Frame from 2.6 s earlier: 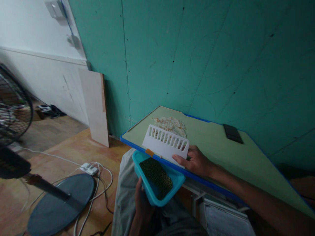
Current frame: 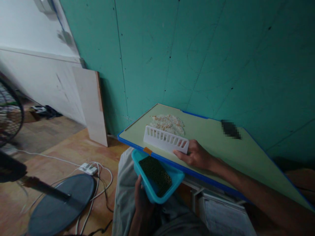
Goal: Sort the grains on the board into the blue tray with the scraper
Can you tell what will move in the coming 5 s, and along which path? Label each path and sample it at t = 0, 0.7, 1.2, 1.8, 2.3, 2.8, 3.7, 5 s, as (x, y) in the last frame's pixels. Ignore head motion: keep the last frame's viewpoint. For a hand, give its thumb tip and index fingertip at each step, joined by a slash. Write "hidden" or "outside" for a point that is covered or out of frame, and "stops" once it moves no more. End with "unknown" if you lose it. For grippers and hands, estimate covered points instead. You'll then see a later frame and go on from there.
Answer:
white slotted plastic scraper: (166, 141) (165, 132) (167, 138) (179, 141) (176, 134) (174, 133) (169, 141) (174, 136)
right hand: (173, 153)/(172, 155) (173, 143)/(173, 148) (175, 150)/(173, 150) (187, 153)/(179, 146) (184, 143)/(179, 139) (183, 141)/(182, 142) (182, 146)/(180, 146) (183, 140)/(179, 139)

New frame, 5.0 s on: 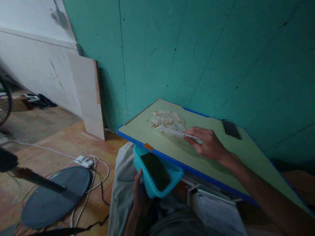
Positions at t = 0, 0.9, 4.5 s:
white slotted plastic scraper: (176, 132) (174, 153) (170, 131)
right hand: (185, 137)/(182, 136) (197, 157)/(177, 154) (188, 134)/(174, 129)

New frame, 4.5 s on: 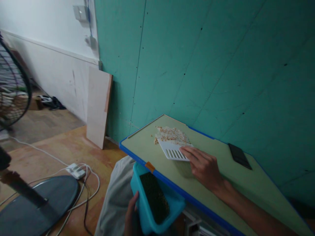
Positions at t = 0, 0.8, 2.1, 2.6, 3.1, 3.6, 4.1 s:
white slotted plastic scraper: (175, 151) (174, 150) (195, 136) (204, 132) (212, 139) (206, 141) (200, 139)
left hand: (141, 194)/(145, 192) (143, 192)/(148, 186) (142, 192)/(142, 183) (142, 195)/(142, 188) (142, 194)/(140, 184) (144, 197)/(143, 190) (142, 191)/(146, 189)
right hand: (194, 157)/(179, 149) (191, 157)/(179, 151) (199, 144)/(205, 145) (204, 139)/(213, 140) (216, 139)/(222, 140) (212, 142)/(218, 140) (206, 140)/(212, 138)

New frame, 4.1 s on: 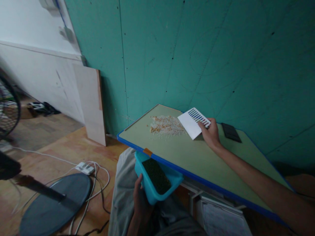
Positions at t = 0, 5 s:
white slotted plastic scraper: (193, 123) (170, 139)
right hand: (198, 122)/(204, 120) (182, 136)/(183, 130)

